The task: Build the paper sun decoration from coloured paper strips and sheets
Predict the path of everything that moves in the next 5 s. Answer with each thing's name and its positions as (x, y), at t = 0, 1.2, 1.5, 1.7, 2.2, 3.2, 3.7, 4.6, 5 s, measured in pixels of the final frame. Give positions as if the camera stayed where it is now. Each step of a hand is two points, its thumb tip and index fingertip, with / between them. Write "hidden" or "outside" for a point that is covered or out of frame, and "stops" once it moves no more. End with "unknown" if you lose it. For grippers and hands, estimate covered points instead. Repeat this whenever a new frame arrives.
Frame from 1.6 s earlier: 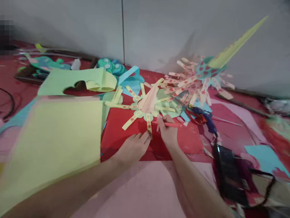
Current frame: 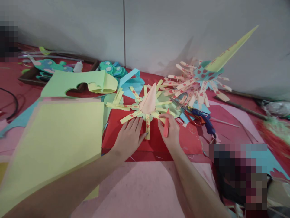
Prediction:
red marker pen: (166, 124) (170, 129) (164, 130) (162, 131) (169, 123) (162, 123) (164, 123) (168, 120) (167, 121)
left hand: (145, 132)/(142, 119) (141, 126)/(141, 113) (142, 127)/(141, 115) (141, 126)/(141, 115) (142, 128)/(143, 117) (145, 130)/(145, 116) (145, 131)/(146, 117) (143, 129)/(142, 115) (139, 126)/(143, 116)
right hand: (161, 121)/(160, 118) (164, 122)/(161, 118) (158, 123)/(157, 120) (155, 124)/(154, 123) (165, 117)/(164, 116) (160, 120)/(160, 115) (161, 119)/(162, 115) (164, 117)/(165, 117) (164, 118)/(166, 117)

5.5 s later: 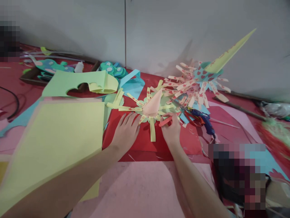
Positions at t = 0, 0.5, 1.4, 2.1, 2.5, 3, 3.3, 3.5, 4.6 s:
red marker pen: (166, 121) (161, 123) (159, 125) (171, 123) (171, 122) (169, 122) stops
left hand: (137, 125)/(141, 116) (145, 132)/(148, 123) (148, 139)/(149, 131) stops
right hand: (163, 118)/(164, 117) (158, 121)/(159, 118) (155, 121)/(154, 121) (164, 115)/(157, 121) (163, 115)/(159, 120) (161, 116)/(158, 118) (158, 116)/(156, 121) (156, 117)/(157, 119) (156, 116)/(160, 121)

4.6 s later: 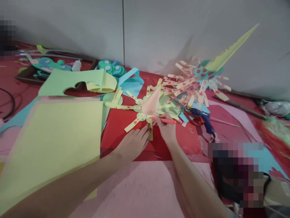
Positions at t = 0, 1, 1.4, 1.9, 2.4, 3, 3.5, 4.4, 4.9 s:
left hand: (148, 138)/(150, 131) (148, 139)/(149, 131) (148, 139)/(149, 131) (144, 134)/(145, 125) (143, 133)/(144, 125) (144, 133)/(145, 125) (150, 141)/(150, 132) (147, 139)/(150, 132) (145, 138)/(150, 132)
right hand: (155, 116)/(159, 120) (157, 115)/(161, 121) (163, 114)/(162, 118) (158, 117)/(155, 117) (158, 117)/(155, 118) (157, 118)/(154, 116) (157, 117)/(154, 116) (154, 116)/(159, 124) (154, 117)/(157, 124)

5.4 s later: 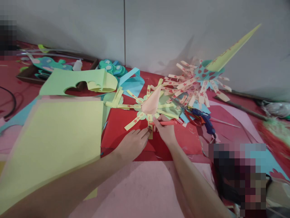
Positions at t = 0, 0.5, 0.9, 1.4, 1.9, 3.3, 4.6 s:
left hand: (146, 138)/(150, 132) (146, 138)/(151, 132) (144, 138)/(150, 131) (147, 141)/(150, 137) (147, 141)/(149, 139) stops

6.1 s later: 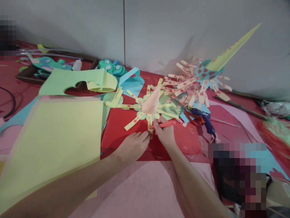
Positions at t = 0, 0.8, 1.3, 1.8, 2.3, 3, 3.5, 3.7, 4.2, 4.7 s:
red marker pen: (164, 125) (165, 125) (165, 125) (164, 125) (164, 125) (165, 124) (166, 125) (165, 125) (166, 125) (179, 122)
right hand: (155, 120)/(159, 128) (154, 119)/(159, 127) (155, 119)/(159, 126) (154, 120)/(159, 128) (154, 120)/(159, 128) (155, 120)/(160, 128) (155, 120)/(160, 127) (155, 120)/(160, 127) (156, 119)/(160, 127) (175, 114)/(171, 113)

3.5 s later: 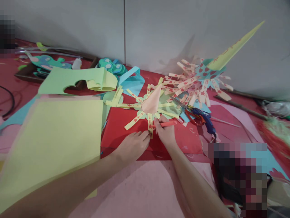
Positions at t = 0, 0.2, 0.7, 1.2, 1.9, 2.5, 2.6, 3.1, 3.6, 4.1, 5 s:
red marker pen: (166, 124) (165, 124) (166, 124) (179, 121) (174, 121) (175, 126) (175, 126) (177, 126) (176, 126) (177, 126) (170, 128)
left hand: (146, 140)/(148, 138) (146, 140)/(148, 139) (146, 140)/(149, 138) (146, 139)/(151, 136) (146, 134)/(148, 126) (144, 128)/(143, 118) (144, 128)/(144, 116) (143, 127)/(144, 116) (142, 125)/(142, 110) (142, 125)/(143, 110) (135, 118)/(134, 106)
right hand: (155, 119)/(160, 127) (156, 119)/(160, 127) (156, 118)/(160, 126) (175, 113)/(171, 112) (169, 116)/(169, 114) (168, 118)/(168, 117) (168, 119)/(168, 117) (169, 119)/(169, 117) (168, 122)/(169, 119) (169, 121)/(169, 119) (163, 125)/(162, 122)

